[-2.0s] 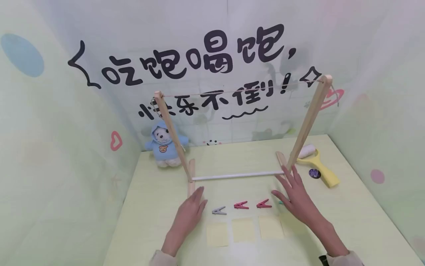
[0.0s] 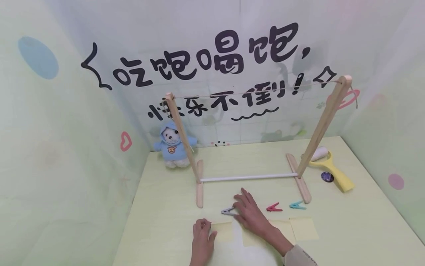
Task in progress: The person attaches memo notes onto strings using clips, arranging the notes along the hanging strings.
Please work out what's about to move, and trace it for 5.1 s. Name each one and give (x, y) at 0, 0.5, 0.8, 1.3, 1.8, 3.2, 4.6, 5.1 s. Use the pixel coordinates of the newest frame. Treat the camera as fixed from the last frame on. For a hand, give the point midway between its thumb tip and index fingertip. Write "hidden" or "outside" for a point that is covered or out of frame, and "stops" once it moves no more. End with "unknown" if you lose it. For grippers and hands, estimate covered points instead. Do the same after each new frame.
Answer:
gray clip: (228, 211) (238, 196) (245, 177) (242, 125) (234, 81) (219, 95) stops
yellow memo note: (222, 233) (224, 227) (224, 212) (226, 150) (224, 112) (220, 111) stops
left hand: (217, 231) (218, 227) (216, 209) (216, 148) (212, 107) (210, 105) (241, 211) (245, 232)
right hand: (235, 213) (240, 197) (246, 176) (246, 122) (234, 74) (218, 89) (277, 191) (265, 208)

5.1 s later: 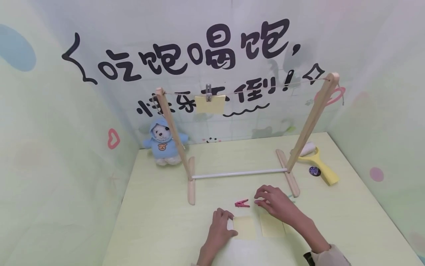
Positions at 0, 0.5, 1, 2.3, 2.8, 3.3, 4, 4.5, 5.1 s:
red clip: (242, 204) (242, 204) (240, 201) (244, 200) (258, 179) (267, 137) (262, 78) (248, 86) (244, 91)
yellow memo note: (244, 228) (244, 227) (241, 220) hidden (239, 203) (239, 146) (242, 109) stops
right hand: (256, 203) (248, 206) (248, 204) (247, 199) (261, 178) (273, 137) (265, 72) (249, 79) (245, 84)

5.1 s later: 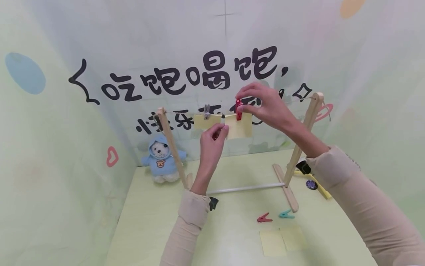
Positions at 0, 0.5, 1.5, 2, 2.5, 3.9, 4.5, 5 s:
red clip: (264, 218) (264, 218) (264, 218) (264, 218) (264, 218) (267, 179) (275, 126) (271, 98)
yellow memo note: (272, 242) (272, 242) (272, 242) (274, 240) (270, 241) (266, 215) (262, 151) (269, 125)
left hand: (230, 126) (229, 130) (264, 235) (268, 243) (263, 244) (256, 219) (252, 158) (258, 130)
right hand: (240, 103) (270, 116) (285, 204) (267, 213) (269, 219) (270, 179) (279, 125) (274, 93)

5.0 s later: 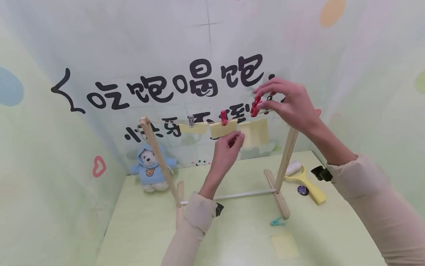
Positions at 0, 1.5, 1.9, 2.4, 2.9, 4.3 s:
red clip: (256, 106) (251, 114) stops
yellow memo note: (254, 133) (253, 128) (251, 125) stops
left hand: (245, 138) (245, 135) (247, 142) (270, 215) (282, 243) (280, 251)
right hand: (258, 102) (268, 118) (295, 164) (298, 202) (289, 212) (285, 223)

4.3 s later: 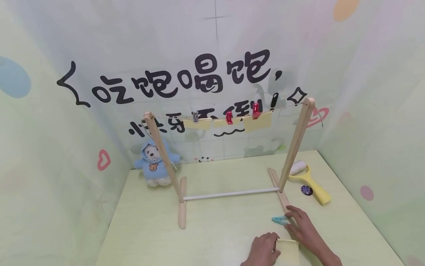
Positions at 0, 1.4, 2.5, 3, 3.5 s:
turquoise clip: (280, 220) (295, 150) (293, 103) (290, 101) (287, 104)
yellow memo note: (288, 251) (279, 171) (284, 127) (285, 123) (286, 122)
left hand: (282, 250) (270, 172) (274, 127) (276, 122) (277, 120)
right hand: (287, 222) (300, 146) (298, 98) (294, 94) (290, 98)

